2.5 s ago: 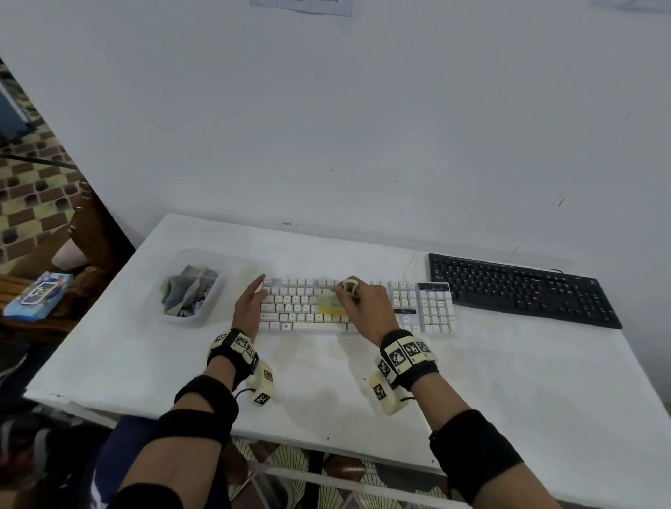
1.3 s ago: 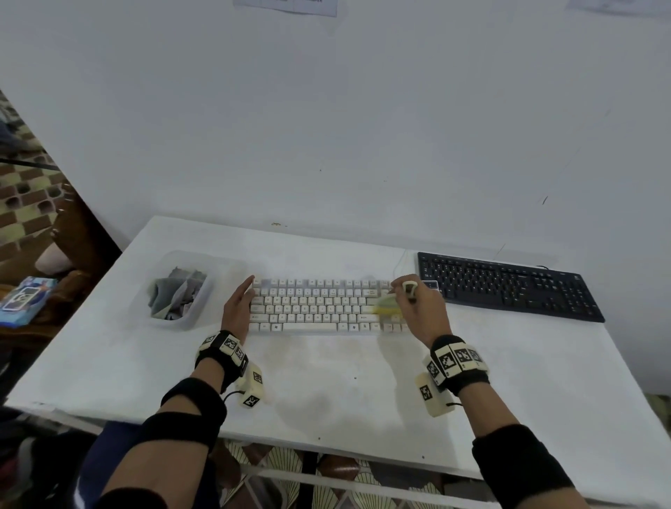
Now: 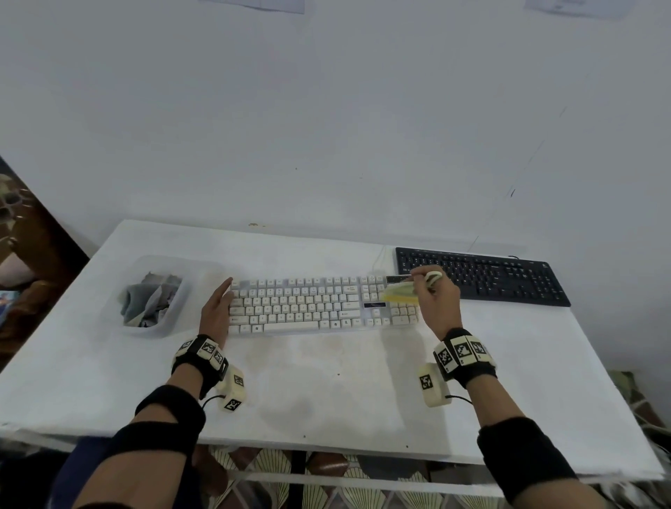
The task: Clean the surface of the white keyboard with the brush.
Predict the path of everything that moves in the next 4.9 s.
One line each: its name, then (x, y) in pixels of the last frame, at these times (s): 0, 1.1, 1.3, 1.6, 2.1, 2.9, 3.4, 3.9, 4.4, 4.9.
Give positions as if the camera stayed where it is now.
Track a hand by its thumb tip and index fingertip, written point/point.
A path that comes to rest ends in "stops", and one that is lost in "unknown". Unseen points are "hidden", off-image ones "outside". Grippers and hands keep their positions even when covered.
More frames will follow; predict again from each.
small green brush with yellow bristles: (404, 291) (280, 300) (236, 312) (255, 310) (257, 313) (294, 311) (298, 311) (303, 308) (351, 308) (356, 307)
left hand: (232, 293)/(235, 280) (213, 289)/(233, 282) (204, 288)/(233, 283) (204, 289)/(232, 285) (204, 289)/(232, 283) (208, 289)/(233, 283) stops
right hand: (419, 278)/(413, 277) (279, 288)/(277, 294) (239, 297)/(239, 303) (254, 292)/(261, 303) (257, 294)/(263, 302) (299, 294)/(300, 299) (303, 295)/(305, 300) (308, 290)/(311, 297) (359, 295)/(358, 300) (363, 291)/(360, 293)

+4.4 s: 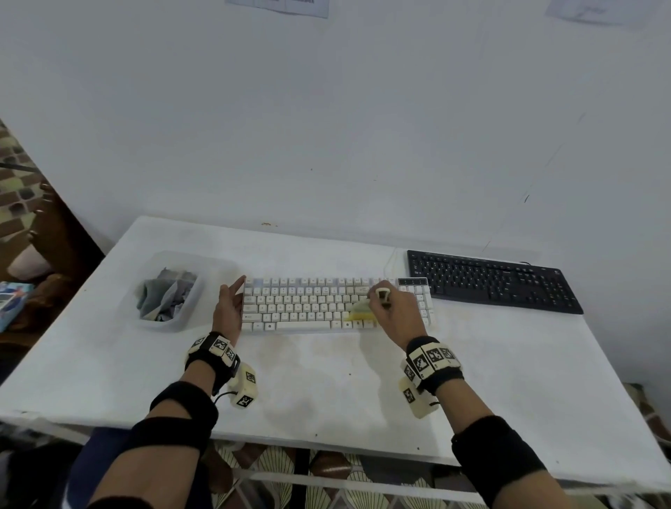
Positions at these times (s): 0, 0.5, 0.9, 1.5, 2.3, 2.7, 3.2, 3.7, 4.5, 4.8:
small green brush with yellow bristles: (365, 309) (369, 307) (374, 307) (420, 302) (431, 306) (424, 300) (261, 344) (293, 339) (311, 338) (338, 338)
right hand: (373, 295)/(372, 300) (377, 291)/(374, 293) (382, 291)/(377, 293) (431, 288)/(424, 289) (436, 291)/(432, 293) (421, 287)/(419, 286) (252, 368)/(239, 353) (282, 371)/(267, 352) (312, 361)/(301, 354) (336, 359)/(322, 353)

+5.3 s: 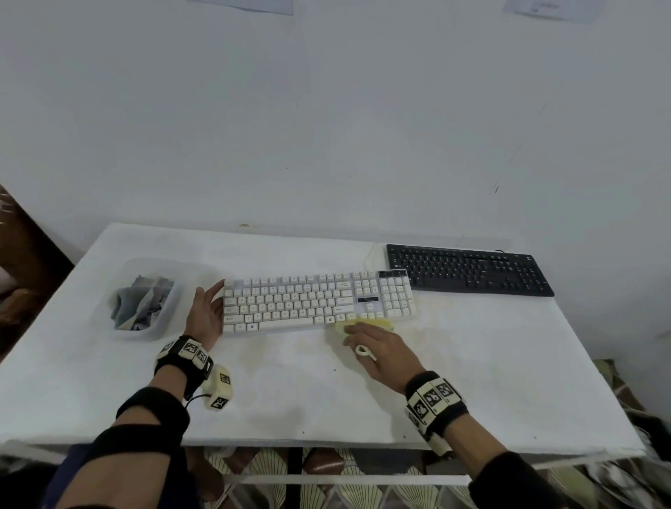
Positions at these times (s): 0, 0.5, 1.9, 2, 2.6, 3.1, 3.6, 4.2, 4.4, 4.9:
small green brush with yellow bristles: (363, 331) (385, 330) (405, 320) (412, 317) (436, 274) (430, 269) (434, 271) (429, 262) (417, 259) (422, 265)
left hand: (202, 288)/(227, 284) (226, 298)/(228, 285) (227, 298)/(226, 284) (227, 298)/(226, 285) (229, 297)/(226, 284) (228, 297)/(225, 283) (227, 293)/(224, 278) stops
right hand: (356, 351)/(347, 346) (382, 346)/(372, 347) (417, 330)/(407, 335) (426, 326)/(415, 331) (454, 264)/(454, 258) (456, 256)/(455, 257) (462, 260)/(461, 263) (458, 252)/(455, 255) (436, 249)/(435, 252) (436, 252)/(439, 254)

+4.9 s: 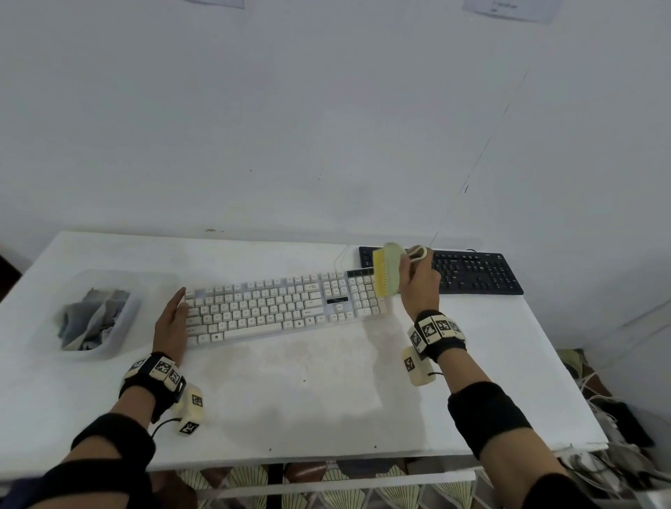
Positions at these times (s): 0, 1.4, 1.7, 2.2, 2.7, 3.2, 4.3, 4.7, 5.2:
small green brush with yellow bristles: (390, 269) (386, 293) (380, 283) (375, 281) (373, 283) (376, 280) (369, 275) (370, 293) (365, 287)
right hand: (404, 256)/(407, 258) (392, 271)/(395, 269) (388, 271)/(391, 270) (385, 270)/(388, 268) (382, 269)/(385, 268) (385, 266)/(388, 265) (378, 262)/(380, 262) (377, 269)/(381, 269) (371, 268)/(374, 267)

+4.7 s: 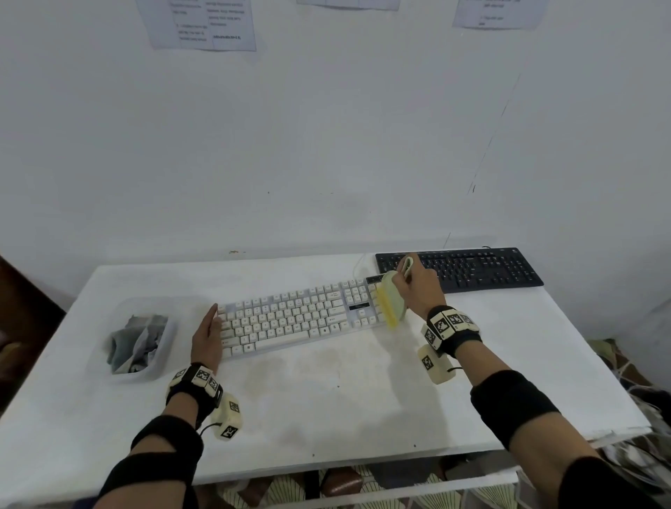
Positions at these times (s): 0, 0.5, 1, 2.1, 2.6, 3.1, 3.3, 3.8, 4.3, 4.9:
small green brush with yellow bristles: (393, 296) (387, 290) (363, 295) (373, 277) (389, 289) (390, 296) (382, 288) (384, 292) (376, 273) (372, 278)
right hand: (397, 273)/(401, 272) (391, 272)/(395, 270) (362, 301)/(359, 289) (382, 259)/(386, 260) (404, 267)/(406, 269) (402, 271)/(404, 272) (396, 269)/(399, 271) (397, 274)/(401, 276) (389, 257)/(393, 257) (381, 260)/(386, 259)

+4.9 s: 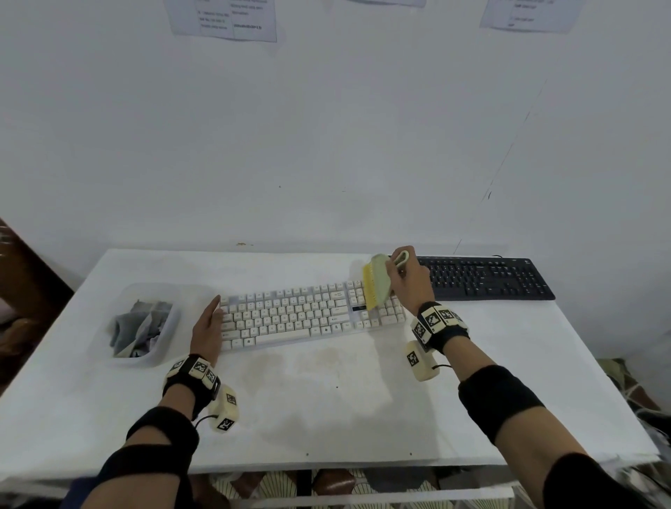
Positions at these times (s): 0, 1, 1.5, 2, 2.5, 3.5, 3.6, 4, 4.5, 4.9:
small green brush with yellow bristles: (379, 280) (378, 307) (363, 292) (362, 289) (365, 288) (348, 296) (354, 307) (358, 296) (360, 304) (344, 286)
right hand: (389, 262)/(394, 262) (381, 291)/(385, 289) (367, 276)/(371, 276) (369, 273)/(373, 272) (370, 271)/(375, 270) (345, 283)/(348, 281) (352, 284)/(356, 284) (370, 278)/(375, 281) (371, 281)/(374, 282) (351, 271)/(356, 270)

